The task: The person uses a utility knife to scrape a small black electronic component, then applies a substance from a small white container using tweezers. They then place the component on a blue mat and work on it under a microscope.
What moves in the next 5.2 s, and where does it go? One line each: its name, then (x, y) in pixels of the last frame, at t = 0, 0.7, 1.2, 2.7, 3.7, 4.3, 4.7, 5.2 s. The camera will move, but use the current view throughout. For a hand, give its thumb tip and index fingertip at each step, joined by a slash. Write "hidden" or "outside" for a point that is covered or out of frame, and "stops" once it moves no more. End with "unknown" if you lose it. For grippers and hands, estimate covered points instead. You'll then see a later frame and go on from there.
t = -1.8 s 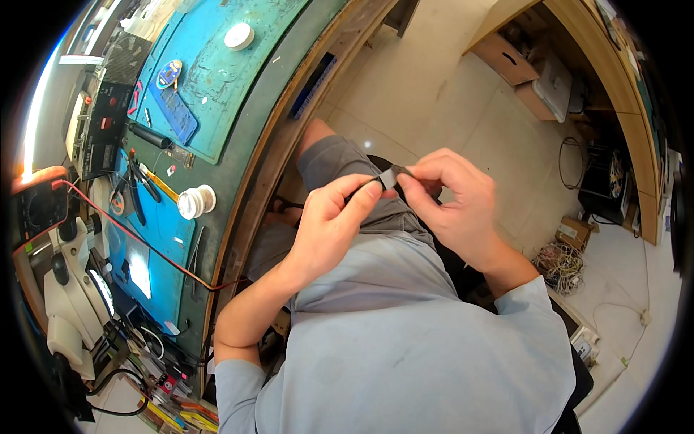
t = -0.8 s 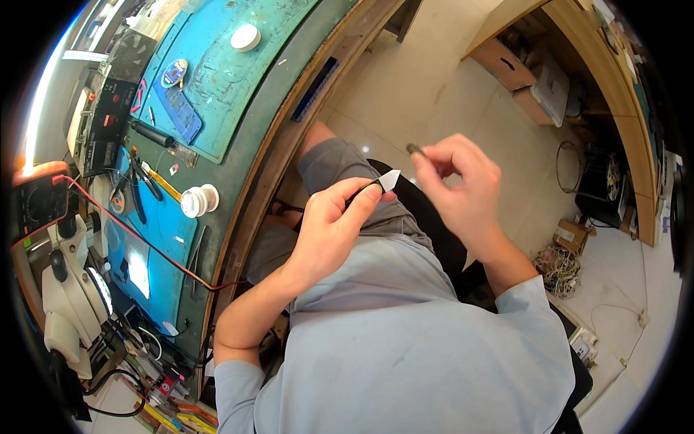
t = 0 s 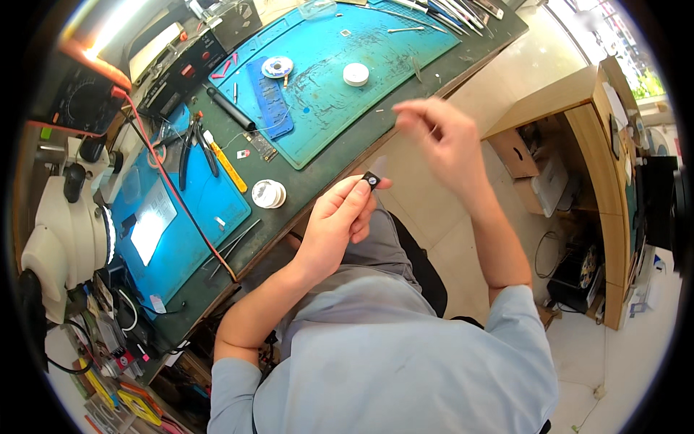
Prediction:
black-handled scraper knife: (371, 180) (384, 214) (348, 221) (274, 155) (314, 131) stops
small white paste jar: (269, 194) (269, 194) (269, 194) (265, 187) (250, 191) (276, 184) (279, 187) (266, 183)
long metal tweezers: (233, 243) (233, 243) (233, 243) (233, 243) (353, 257) (344, 162) (342, 162) (344, 178)
left hand: (362, 182)/(387, 183) (366, 228)/(385, 231) (346, 244)/(348, 229) (288, 198)/(268, 168) (311, 259)/(297, 251) (294, 197)/(268, 169) (296, 198)/(266, 173) (297, 213)/(287, 209)
right hand: (402, 115)/(403, 113) (423, 168)/(417, 181) (359, 208)/(335, 212) (290, 149)/(267, 147) (312, 262)/(295, 242) (313, 181)/(308, 158) (314, 180)/(308, 160) (335, 183)/(323, 174)

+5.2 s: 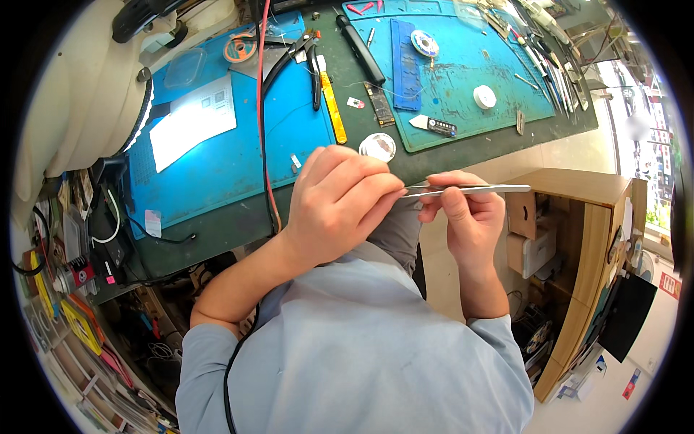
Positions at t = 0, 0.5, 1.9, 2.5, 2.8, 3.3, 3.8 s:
long metal tweezers: (464, 190) (469, 178) (457, 173) (450, 191) (439, 215) (463, 175) (451, 201)
left hand: (389, 193)/(392, 187) (376, 204)/(375, 178) (380, 171)/(372, 105) (377, 169)/(383, 124) (374, 166)/(385, 127) (379, 170)/(381, 113) (379, 169)/(393, 138)
right hand: (452, 188)/(437, 172) (423, 169)/(428, 150) (413, 165)/(419, 147) (402, 175)/(406, 160) (391, 188)/(401, 171) (422, 164)/(424, 146) (397, 179)/(405, 166)

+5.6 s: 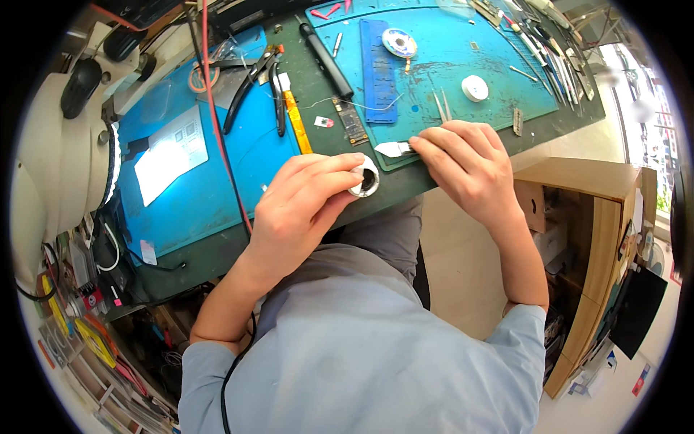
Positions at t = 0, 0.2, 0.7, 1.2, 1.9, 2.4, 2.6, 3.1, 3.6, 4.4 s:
black-handled scraper knife: (403, 148) (400, 149) (400, 149) (403, 147) (405, 158) (407, 169) (413, 152) (368, 144) (371, 144) (400, 165)
small white paste jar: (364, 178) (354, 175) (354, 172) (361, 173) (365, 177) (362, 174) (361, 173) (358, 174) (362, 179) (346, 162)
long metal tweezers: (445, 112) (445, 112) (452, 128) (436, 136) stops
left hand: (351, 193)/(355, 176) (341, 193)/(343, 173) (346, 189)/(347, 170) (349, 190)/(353, 171) (350, 194)/(355, 177) (352, 190)/(351, 170) (363, 181)/(349, 165) (349, 171)/(338, 170) (343, 180)/(337, 183) (322, 158)/(340, 137)
right hand: (435, 155)/(425, 139) (489, 135)/(485, 114) (455, 149)/(459, 132) (435, 159)/(425, 143) (421, 201)/(407, 179) (425, 167)/(426, 154) (422, 168)/(426, 153) (351, 189)/(370, 156) (360, 194)/(370, 157) (413, 174)/(412, 150)

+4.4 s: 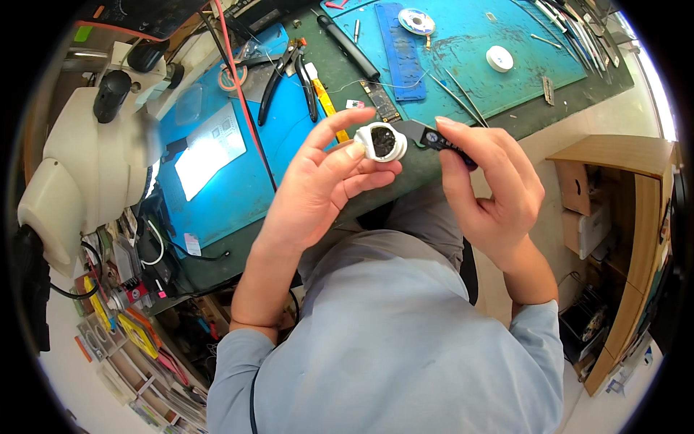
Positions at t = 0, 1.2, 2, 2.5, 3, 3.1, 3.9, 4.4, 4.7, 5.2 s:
black-handled scraper knife: (432, 139) (379, 157) (374, 154) (369, 152) (368, 162) (370, 161) (368, 156) (367, 155) (367, 153) (443, 157)
small white paste jar: (381, 142) (369, 128) (361, 126) (354, 125) (346, 125) (348, 125) (355, 128) (360, 128) stops
left hand: (355, 139)/(373, 119) (363, 161)/(337, 111) (357, 158)/(320, 112) (350, 157)/(310, 112) (347, 153)/(307, 114) (347, 155)/(309, 115) (350, 160)/(313, 115) (355, 161)/(318, 118) (357, 159)/(314, 118) (364, 157)/(336, 93)
right hand: (446, 147)/(439, 121) (387, 166)/(386, 143) (383, 169)/(377, 138) (376, 168)/(372, 135) (372, 169)/(377, 144) (371, 169)/(377, 144) (373, 168)/(374, 138) (370, 171)/(368, 137) (374, 167)/(370, 140) (452, 172)/(444, 142)

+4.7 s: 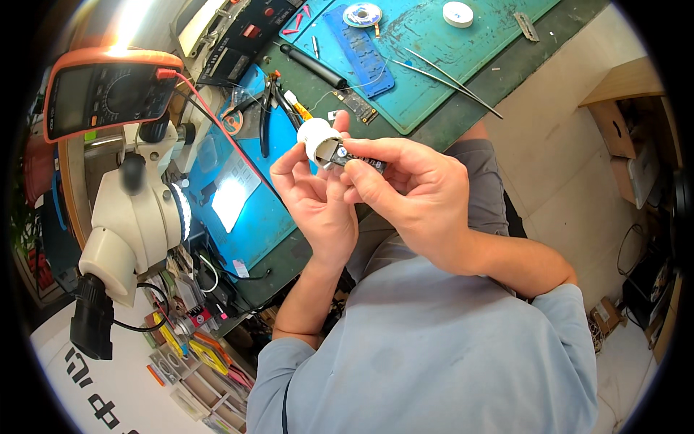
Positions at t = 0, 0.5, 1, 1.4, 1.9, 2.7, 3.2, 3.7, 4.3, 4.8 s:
black-handled scraper knife: (348, 158) (421, 140) outside (415, 77) (418, 94) (463, 83) outside (281, 86) hidden hidden
small white paste jar: (321, 142) (340, 138) (380, 136) (411, 134) (411, 150) (441, 130) (481, 6) (456, 11) stops
white round jar lid: (458, 14) (458, 14) (457, 13) (402, 132) (416, 150) (449, 127) outside outside stops
left hand: (342, 166)/(298, 141) (353, 162)/(312, 112) (383, 150)/(386, 119) (418, 164)/(405, 122) (394, 165)/(421, 150) (435, 169)/(419, 131) (298, 220)/(276, 201) (269, 221)/(250, 192) (268, 214)/(254, 191) (245, 242)/(228, 211)
right hand: (352, 170)/(345, 146) (432, 152)/(418, 124) (465, 18)/(465, 4) (426, 141)/(379, 104) (430, 168)/(390, 130) (447, 157)/(435, 97) outside (309, 111)/(256, 113) (262, 185)/(245, 170) (244, 132)/(232, 117)

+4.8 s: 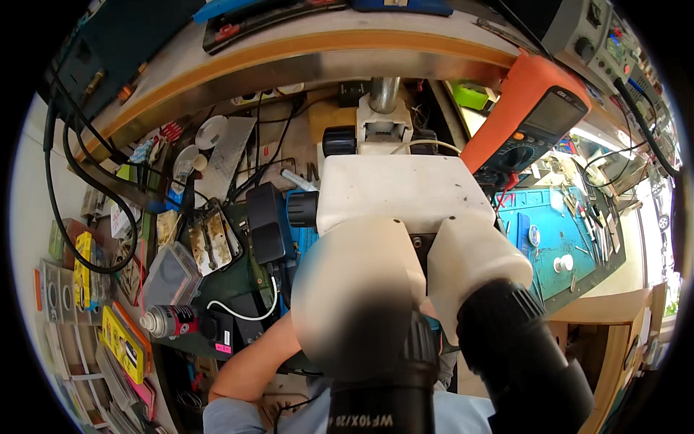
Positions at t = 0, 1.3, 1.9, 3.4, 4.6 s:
left hand: (376, 313)/(387, 278) (375, 313)/(386, 274) (372, 315)/(382, 280) (373, 311)/(382, 280) (370, 296)/(375, 274)
right hand: (410, 217)/(409, 195) (418, 229)/(418, 211) (421, 231)/(421, 214) (430, 236)/(430, 222) (420, 225)/(420, 213)

